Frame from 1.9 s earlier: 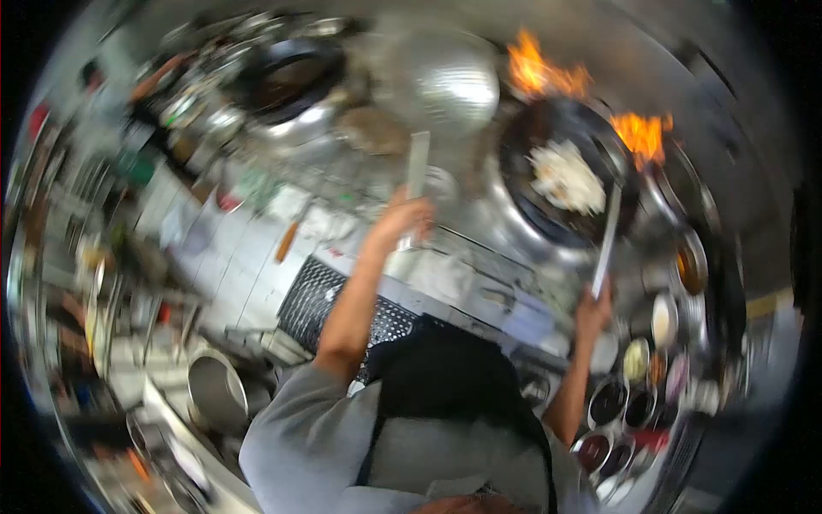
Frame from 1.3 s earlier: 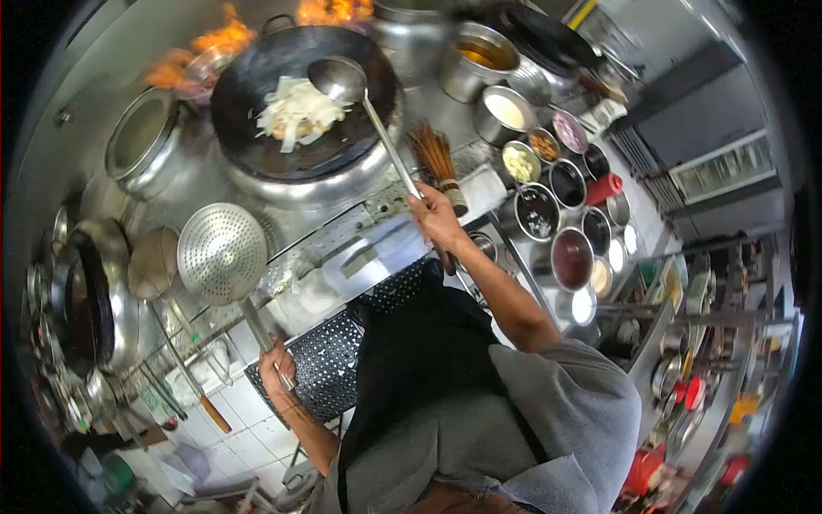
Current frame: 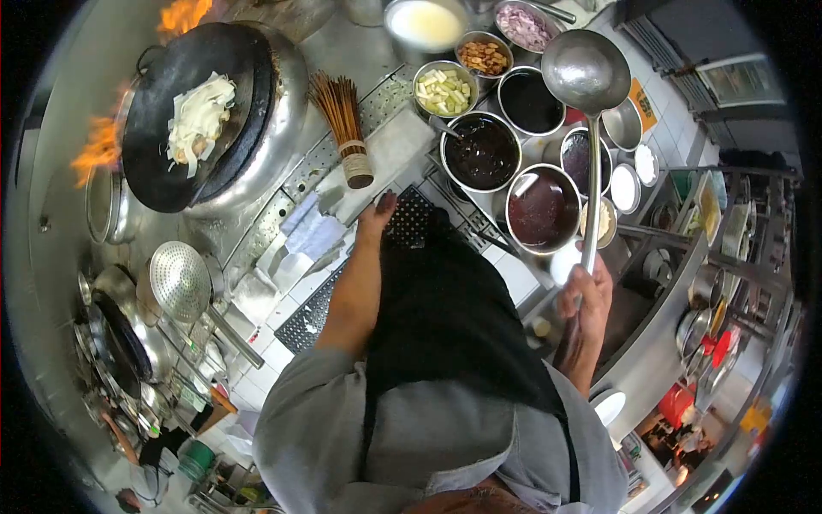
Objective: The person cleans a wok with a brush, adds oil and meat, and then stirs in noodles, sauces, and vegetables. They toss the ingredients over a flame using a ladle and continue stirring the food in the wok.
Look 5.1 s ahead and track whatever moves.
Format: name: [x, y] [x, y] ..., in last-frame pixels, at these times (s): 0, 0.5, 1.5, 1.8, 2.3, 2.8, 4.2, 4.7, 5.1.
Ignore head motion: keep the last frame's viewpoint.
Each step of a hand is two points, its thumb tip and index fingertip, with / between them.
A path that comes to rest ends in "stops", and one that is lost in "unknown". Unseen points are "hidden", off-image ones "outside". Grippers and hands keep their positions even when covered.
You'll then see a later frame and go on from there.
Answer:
long-handled steel ladle: [593, 135] [563, 200] [531, 207] [504, 198] [276, 81] [152, 100] [649, 197] [565, 142] [564, 151]
red squeeze bottle: [574, 114] [574, 114] [574, 114] [574, 114] [574, 114] [574, 114] [610, 86] [354, 63] [175, 205]
left hand: [372, 191]/[378, 190] [385, 181]/[390, 181] [384, 285]/[387, 281] [292, 240]/[294, 234] [201, 180]/[205, 184] [198, 182]/[206, 189] [619, 102]/[611, 67] [385, 70]/[341, 5] [177, 200]/[148, 174]
right hand: [578, 267]/[577, 245] [528, 332]/[540, 309] [497, 326]/[500, 306] [503, 312]/[502, 291] [354, 227]/[357, 191] [253, 176]/[235, 150] [590, 287]/[596, 266] [532, 242]/[540, 221] [523, 234]/[522, 226]

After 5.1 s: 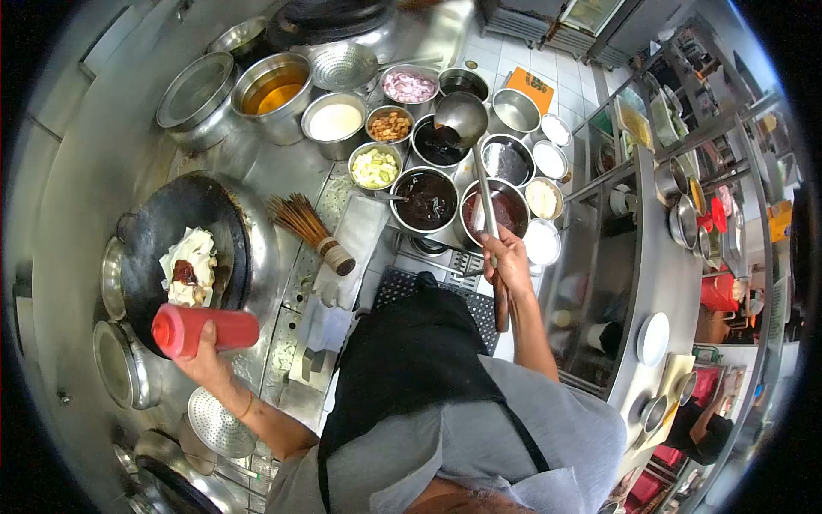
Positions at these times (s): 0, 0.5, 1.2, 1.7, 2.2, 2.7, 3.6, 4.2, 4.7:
long-handled steel ladle: [478, 161] [474, 154] [217, 218] [182, 251] [186, 280] [193, 258] [481, 103] [493, 100] [490, 92]
red squeeze bottle: [205, 330] [200, 393] [205, 437] [175, 419] [148, 333] [159, 380] [194, 418] [210, 417] [228, 429]
left hand: [207, 324]/[172, 311] [192, 391]/[167, 387] [205, 432]/[185, 430] [178, 409]/[154, 404] [153, 329]/[141, 311] [145, 359]/[132, 355] [163, 412]/[147, 423] [176, 413]/[156, 427] [196, 425]/[178, 439]
right hand: [484, 237]/[480, 233] [489, 226]/[487, 225] [308, 278]/[296, 266] [246, 301]/[241, 286] [244, 322]/[244, 321] [263, 288]/[248, 269] [479, 154]/[478, 157] [496, 150]/[496, 154] [507, 149]/[507, 151]

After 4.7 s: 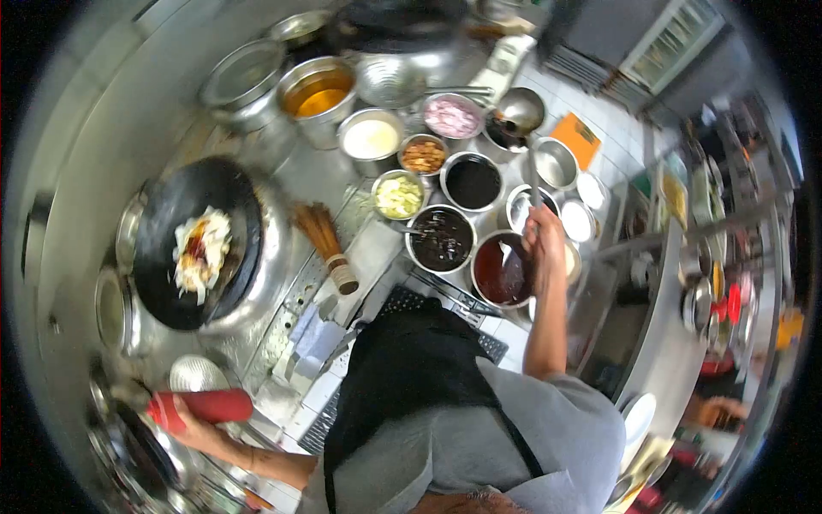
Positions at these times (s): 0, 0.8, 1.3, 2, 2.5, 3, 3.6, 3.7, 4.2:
long-handled steel ladle: [529, 144] [136, 252] [170, 242] [529, 153] [537, 151] [542, 144] [419, 129] [341, 136] [139, 281]
red squeeze bottle: [202, 407] [232, 464] [226, 442] [213, 382] [220, 380] [218, 396] [215, 412] [218, 418] [236, 465]
left hand: [173, 397]/[153, 402] [206, 462]/[195, 468] [200, 437]/[186, 441] [194, 365]/[165, 363] [200, 362]/[164, 360] unknown
right hand: [533, 208]/[533, 210] [253, 271]/[238, 243] [280, 284]/[266, 259] [510, 221]/[511, 206] [511, 215]/[508, 207] [520, 212]/[516, 209] [492, 213]/[488, 202] [446, 223]/[439, 197] [255, 291]/[239, 266]

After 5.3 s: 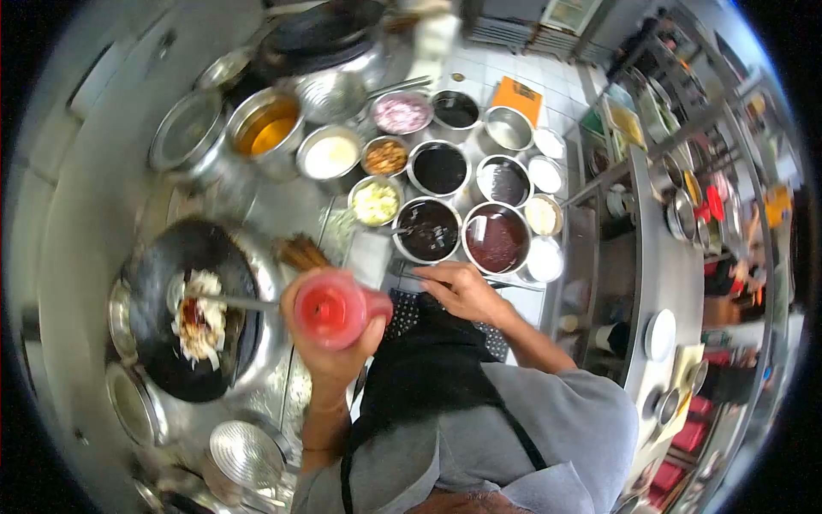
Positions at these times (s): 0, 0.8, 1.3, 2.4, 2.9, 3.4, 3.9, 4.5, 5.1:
long-handled steel ladle: [225, 301] [225, 301] [225, 301] [225, 301] [225, 301] [225, 301] [225, 301] [216, 291] [208, 282]
red squeeze bottle: [338, 308] [485, 138] stops
handful of green scallion strips: hidden hidden hidden hidden hidden [786, 302] [790, 301] [693, 300] [293, 254]
left hand: [384, 321]/[318, 274] [494, 132]/[474, 108] [505, 184]/[482, 154] [550, 286]/[545, 274] [537, 293]/[532, 284] [542, 295]/[538, 289] [541, 298]/[537, 290] [478, 338]/[475, 330] [301, 290]/[296, 276]
right hand: [425, 287]/[417, 272] [574, 296]/[573, 287] [638, 327]/[644, 311] [782, 292]/[783, 281] [784, 305]/[785, 290] [786, 295]/[787, 293] unknown

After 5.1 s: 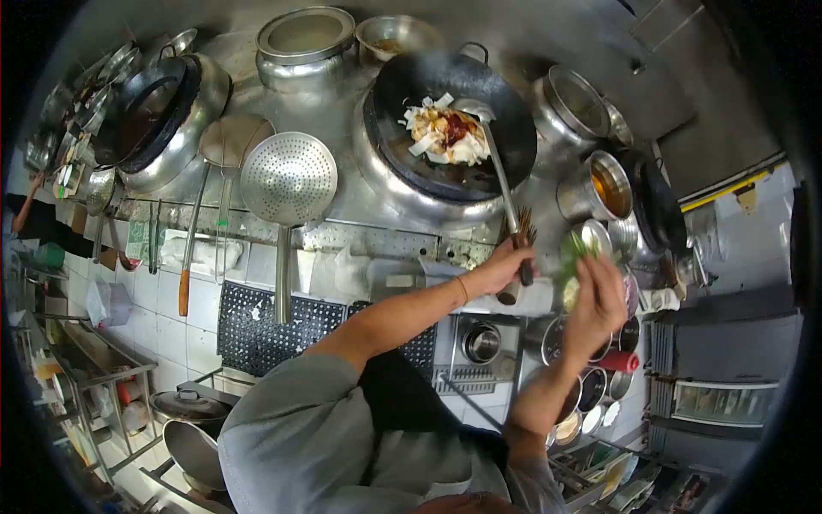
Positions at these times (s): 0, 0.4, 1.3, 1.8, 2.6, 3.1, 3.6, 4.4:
handful of green scallion strips: [577, 252] [457, 136] stops
left hand: [533, 255]/[530, 245] [543, 245]/[541, 238] [514, 407]/[515, 404] [507, 422]/[508, 417] [396, 362]/[393, 355] [429, 340]/[419, 342] [466, 324]/[458, 327] [430, 325]/[424, 325]
right hand: [586, 268]/[592, 257] [533, 191]/[535, 179] outside outside [605, 347]/[607, 342] [521, 227]/[532, 218] [544, 299]/[543, 287] [507, 234]/[519, 217]

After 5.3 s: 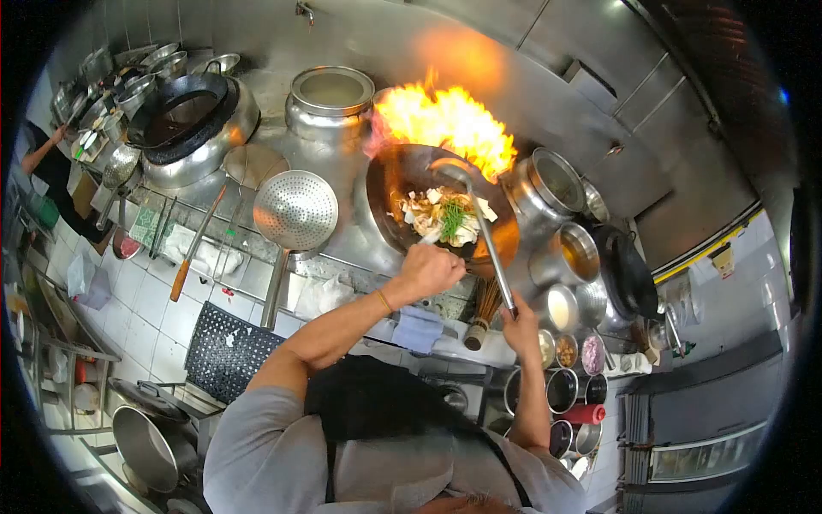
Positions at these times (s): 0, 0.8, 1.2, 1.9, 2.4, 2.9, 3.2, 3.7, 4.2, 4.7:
black wok: [441, 209] [446, 192] [444, 190] [447, 187] stops
long-handled steel ladle: [475, 206] [497, 196] [499, 198] [490, 223] [489, 230] [494, 233] [493, 236] [492, 232] [494, 225] [482, 234]
left hand: [457, 251]/[442, 258] [454, 235]/[444, 241] [454, 236]/[445, 241] [454, 238]/[444, 243] [452, 239]/[442, 243] [453, 242]/[442, 245] [453, 241]/[443, 245] [452, 240]/[442, 246] [448, 237]/[439, 243] [449, 239]/[440, 239]
right hand: [504, 309]/[512, 288] [481, 301]/[480, 294] [470, 300]/[469, 298] [486, 308]/[492, 297] [476, 307]/[485, 296] [472, 298]/[482, 287] [472, 302]/[482, 290] [472, 302]/[482, 289] [476, 305]/[485, 294] [473, 308]/[481, 298]

